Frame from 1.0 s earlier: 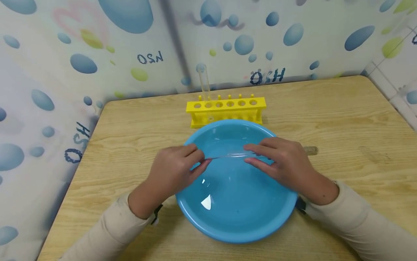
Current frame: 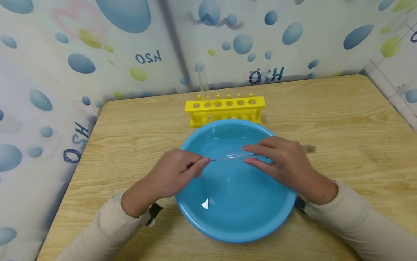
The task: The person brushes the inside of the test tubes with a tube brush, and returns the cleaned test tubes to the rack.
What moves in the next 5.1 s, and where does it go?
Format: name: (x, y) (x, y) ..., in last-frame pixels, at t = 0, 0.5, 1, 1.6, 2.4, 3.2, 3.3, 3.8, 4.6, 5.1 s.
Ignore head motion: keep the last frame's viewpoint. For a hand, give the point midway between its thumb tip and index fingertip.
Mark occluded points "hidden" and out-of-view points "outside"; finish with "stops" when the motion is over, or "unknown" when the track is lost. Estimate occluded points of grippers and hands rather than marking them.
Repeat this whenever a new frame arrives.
wire-handled tube brush: (250, 156) (249, 155) (245, 157) (237, 159) (225, 161) (210, 163) (208, 163) (203, 163) (209, 159) (220, 161)
left hand: (199, 171) (199, 167) (192, 172) (182, 176) (171, 176) (154, 176) (151, 176) (143, 176) (150, 167) (160, 173)

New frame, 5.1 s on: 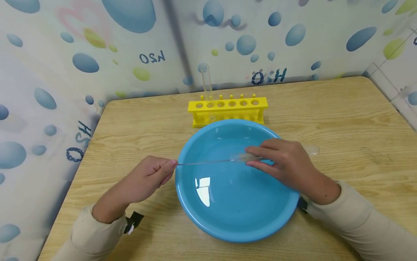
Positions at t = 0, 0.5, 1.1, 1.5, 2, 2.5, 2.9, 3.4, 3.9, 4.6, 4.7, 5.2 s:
wire-handled tube brush: (223, 161) (232, 160) (246, 159) (251, 158) (256, 158) (256, 155) stops
left hand: (164, 172) (177, 174) (194, 174) (200, 173) (206, 171) (211, 163) (210, 158) (210, 161) (206, 164) (204, 156) (205, 156) (204, 163)

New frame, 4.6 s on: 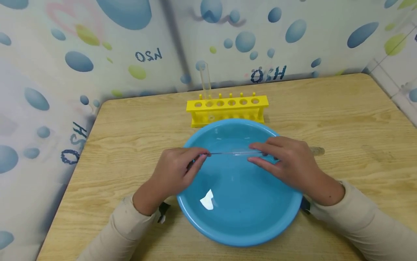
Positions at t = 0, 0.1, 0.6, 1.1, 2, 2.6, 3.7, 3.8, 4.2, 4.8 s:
wire-handled tube brush: (258, 152) (258, 153) (259, 154) (254, 151) (253, 155) (256, 157) (252, 160) (251, 159) (244, 160) (224, 163)
clear glass test tube: (278, 152) (278, 153) (278, 153) (274, 150) (271, 154) (275, 156) (273, 157) stops
left hand: (204, 158) (205, 158) (204, 165) (200, 160) (201, 167) (208, 166) (201, 172) (200, 172) (192, 172) (174, 174)
right hand: (248, 156) (248, 156) (246, 156) (247, 151) (244, 157) (244, 159) stops

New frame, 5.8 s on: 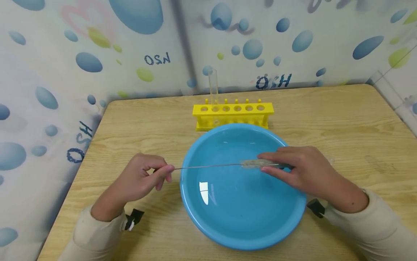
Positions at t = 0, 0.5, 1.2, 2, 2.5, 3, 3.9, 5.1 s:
wire-handled tube brush: (218, 166) (217, 167) (217, 167) (211, 165) (207, 165) (206, 164) (202, 173) (227, 181)
clear glass test tube: (287, 162) (291, 164) (301, 167) (307, 166) (311, 165) (313, 163) (317, 137) (277, 71)
left hand: (168, 175) (165, 176) (163, 176) (154, 176) (150, 175) (146, 175) (148, 174) (182, 179)
right hand: (259, 164) (263, 166) (270, 167) (276, 166) (278, 165) (281, 164) (294, 139) (267, 76)

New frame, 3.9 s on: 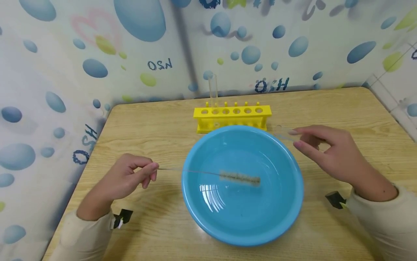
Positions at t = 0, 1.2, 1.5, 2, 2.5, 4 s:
wire-handled tube brush: (202, 173) (226, 180) stops
clear glass test tube: (311, 137) (272, 75) (262, 94) (262, 98) stops
clear glass test tube: (214, 101) (214, 101) (214, 101) (214, 101) (214, 101) (247, 79)
left hand: (151, 173) (183, 178) stops
right hand: (290, 139) (264, 80) (255, 94) (261, 89) (224, 93) (242, 74)

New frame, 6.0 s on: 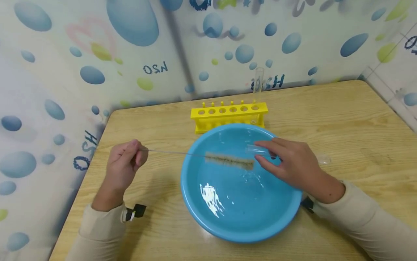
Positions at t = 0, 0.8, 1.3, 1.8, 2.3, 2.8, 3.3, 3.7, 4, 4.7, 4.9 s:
wire-handled tube brush: (194, 154) (190, 145) (188, 145) (191, 147) (199, 149) (202, 151) (213, 151) (218, 152) (221, 152) (230, 153) (233, 153)
left hand: (133, 152) (130, 148) (130, 148) (136, 149) (143, 154) (142, 157) (156, 162) (163, 164) (167, 166) (177, 168) (182, 167)

